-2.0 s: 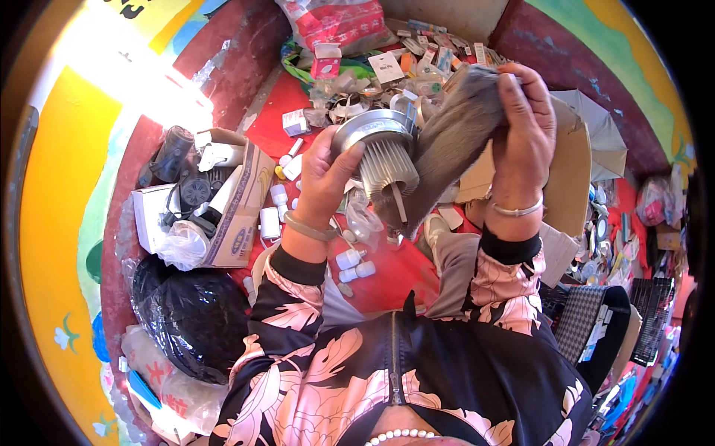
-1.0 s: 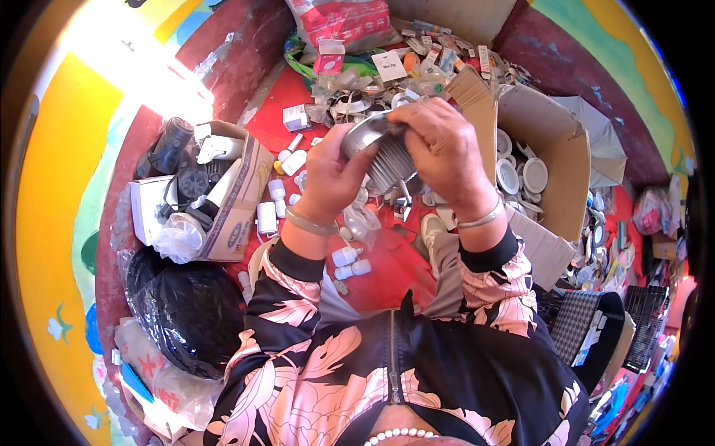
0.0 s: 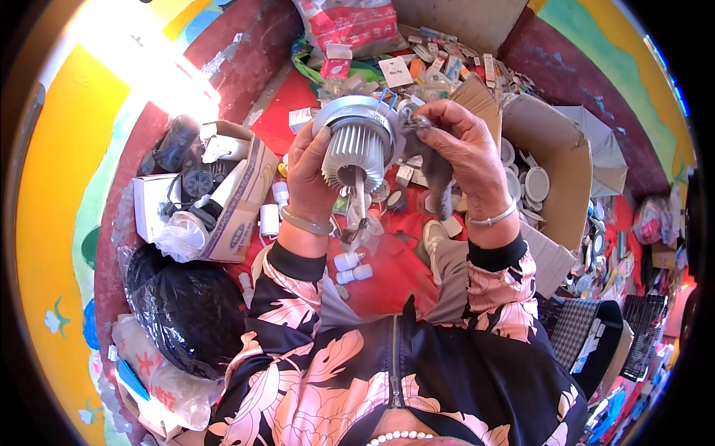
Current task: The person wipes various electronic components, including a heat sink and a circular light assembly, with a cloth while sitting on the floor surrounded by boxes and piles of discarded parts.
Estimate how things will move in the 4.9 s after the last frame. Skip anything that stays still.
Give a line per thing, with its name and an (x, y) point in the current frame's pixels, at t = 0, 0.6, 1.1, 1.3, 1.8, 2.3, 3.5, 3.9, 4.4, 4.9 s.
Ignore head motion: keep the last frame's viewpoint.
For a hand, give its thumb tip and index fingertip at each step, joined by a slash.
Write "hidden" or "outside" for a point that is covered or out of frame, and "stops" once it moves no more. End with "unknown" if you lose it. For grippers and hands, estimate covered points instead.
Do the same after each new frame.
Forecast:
silver LED downlight with finned heat sink: (357, 137) (376, 146) (360, 140) (371, 150) (371, 148) (383, 173) (380, 170) (346, 146) (334, 139) (340, 139)
gray-brown wiping cloth: (430, 162) (426, 182) (409, 191) (422, 185) (439, 161) (413, 148) (407, 143) (448, 130) (394, 148) (437, 146)
left hand: (320, 129)/(343, 112) (352, 137)/(362, 120) (326, 127)/(346, 112) (350, 140)/(362, 125) (352, 140)/(355, 128) (377, 163)/(376, 141) (374, 159)/(372, 142) (313, 132)/(330, 115) (300, 127)/(324, 104) (303, 126)/(329, 104)
right hand: (420, 132)/(415, 116) (419, 130)/(418, 117) (407, 141)/(397, 120) (414, 137)/(405, 119) (457, 109)/(451, 102) (423, 151)/(409, 133) (408, 139)/(397, 135) (462, 114)/(452, 99) (419, 132)/(396, 129) (443, 120)/(437, 123)

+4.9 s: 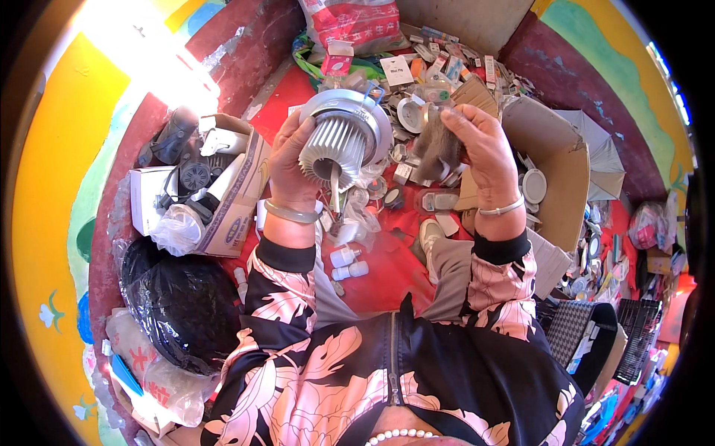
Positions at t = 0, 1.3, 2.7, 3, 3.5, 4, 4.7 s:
silver LED downlight with finned heat sink: (341, 134) (363, 155) (337, 130) (331, 118) (382, 128) (362, 140) (328, 118)
gray-brown wiping cloth: (437, 143) (410, 187) (380, 185) (354, 189) (411, 180) (403, 176) (418, 131)
left hand: (304, 119)/(330, 98) (339, 132)/(361, 121) (292, 120)/(328, 104) (292, 119)/(322, 101) (336, 121)/(361, 101) (330, 121)/(366, 110) (287, 111)/(324, 91)
right hand: (444, 118)/(438, 120) (403, 139)/(396, 134) (380, 135)/(383, 146) (361, 149)/(353, 148) (417, 109)/(412, 119) (395, 125)/(413, 143) (457, 97)/(438, 91)

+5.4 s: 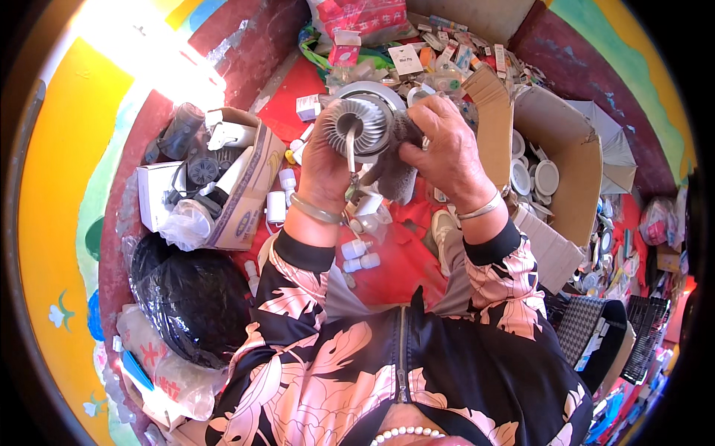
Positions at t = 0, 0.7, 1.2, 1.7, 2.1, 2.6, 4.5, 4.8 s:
silver LED downlight with finned heat sink: (362, 120) (335, 112) (357, 117) (326, 106) (334, 107) (345, 111) (396, 114) (396, 118)
gray-brown wiping cloth: (398, 162) (437, 118) (381, 168) (375, 168) (371, 159) (411, 142) (425, 122) (428, 126)
left hand: (330, 105)/(361, 91) (300, 102)/(328, 85) (320, 110)/(349, 93) (286, 109)/(323, 82) (294, 114)/(338, 89) (307, 112)/(322, 88) (413, 142)/(387, 93) (412, 153)/(380, 87)
right hand: (410, 147)/(412, 121) (473, 92)/(465, 78) (391, 141)/(386, 126) (381, 156)/(370, 150) (389, 129)/(374, 116) (433, 110)/(424, 101) (434, 95)/(427, 89) (442, 95)/(428, 90)

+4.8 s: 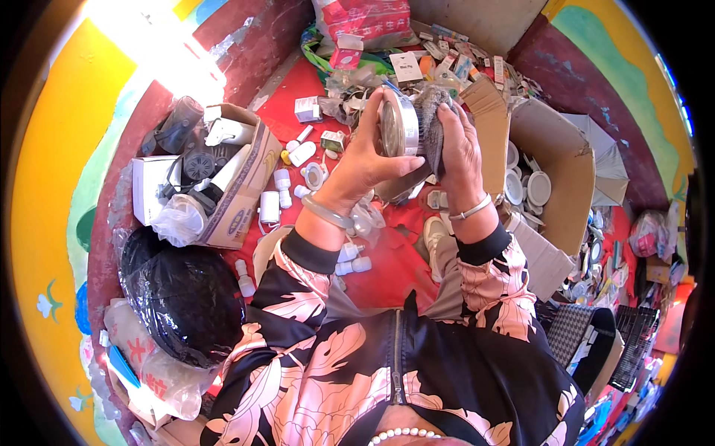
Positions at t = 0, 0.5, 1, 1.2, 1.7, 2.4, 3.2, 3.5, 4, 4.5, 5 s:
silver LED downlight with finned heat sink: (400, 123) (386, 114) (388, 114) (388, 122) (380, 118) (400, 137) (408, 105) (395, 103) (365, 106) (395, 127) (418, 172)
gray-brown wiping cloth: (430, 132) (460, 109) (403, 138) (422, 136) (412, 138) (430, 165) (428, 142) (418, 144) (454, 141) (424, 162) (416, 135)
left hand: (415, 157)/(386, 91) (379, 122)/(382, 99) (395, 127)/(400, 102) (411, 147)/(385, 101) (391, 144)/(351, 86) (406, 168)/(384, 96) (391, 141)/(347, 85) (406, 131)/(387, 95) (347, 110)/(356, 90) (359, 109)/(385, 102) (402, 156)/(414, 149)
right hand: (446, 103)/(432, 97) (493, 94)/(473, 80) (413, 124)/(415, 106) (441, 110)/(429, 103) (409, 123)/(417, 114) (422, 133)/(422, 120) (445, 105)/(438, 100) (437, 111)/(430, 107) (484, 101)/(472, 94) (431, 115)/(421, 95) (422, 134)/(416, 119)

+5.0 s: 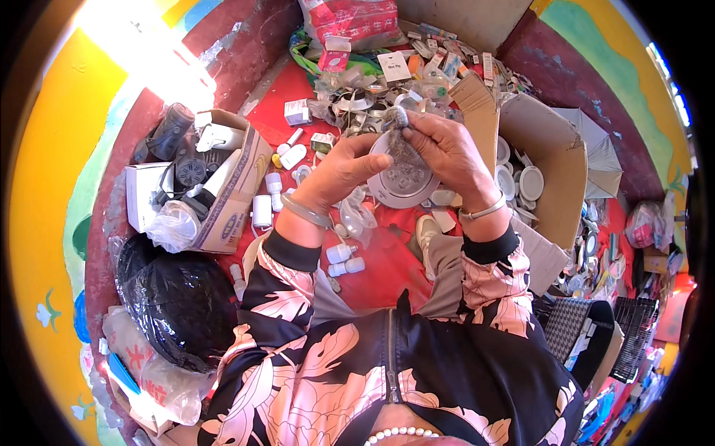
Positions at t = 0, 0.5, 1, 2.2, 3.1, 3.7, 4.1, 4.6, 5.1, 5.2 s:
silver LED downlight with finned heat sink: (403, 171) (389, 147) (366, 120) (343, 106) (417, 163) (395, 147) (401, 130) (365, 119) (378, 131) (381, 131)
gray-brown wiping cloth: (400, 134) (424, 146) (451, 142) (391, 175) (508, 105) (393, 117) (418, 95) (367, 123) (395, 145) (402, 138)
left hand: (386, 155)/(399, 147) (359, 135)/(380, 125) (325, 107)/(361, 93) (290, 98)/(331, 86) (390, 132)/(416, 139) (371, 119)/(390, 113) (362, 115)/(392, 115) (319, 106)/(365, 105) (351, 112)/(377, 106) (355, 112)/(378, 109)
right hand: (406, 133)/(400, 117) (419, 121)/(407, 116) (468, 95)/(463, 82) (407, 164)/(374, 144) (550, 110)/(567, 80) (397, 123)/(404, 92) (432, 109)/(427, 84) (385, 157)/(363, 148) (427, 157)/(412, 155) (436, 146)/(419, 143)

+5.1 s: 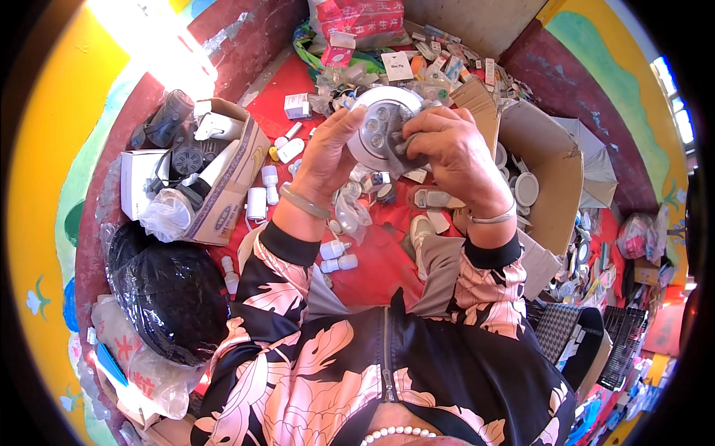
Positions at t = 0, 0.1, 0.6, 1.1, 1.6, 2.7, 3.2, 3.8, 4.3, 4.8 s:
silver LED downlight with finned heat sink: (383, 128) (387, 128) (389, 136) (367, 116) (388, 127) (329, 94) (351, 108) (371, 115) (396, 96) (371, 122)
gray-brown wiping cloth: (400, 143) (408, 136) (402, 111) (405, 124) (436, 96) (382, 198) (444, 151) (412, 185) (414, 167) (403, 179)
left hand: (358, 107)/(383, 103) (362, 108)/(384, 106) (362, 111)/(385, 110) (325, 90)/(363, 89) (357, 105)/(378, 99) (274, 87)/(308, 75) (339, 114)/(335, 87) (375, 141)/(391, 123) (327, 97)/(348, 97) (334, 106)/(353, 100)
right hand: (431, 156)/(416, 154) (440, 146)/(424, 142) (418, 127)/(401, 96) (420, 151)/(401, 146) (447, 109)/(451, 79) (394, 181)/(376, 176) (462, 125)/(440, 111) (428, 117)/(405, 132) (432, 113)/(415, 105) (409, 123)/(393, 119)

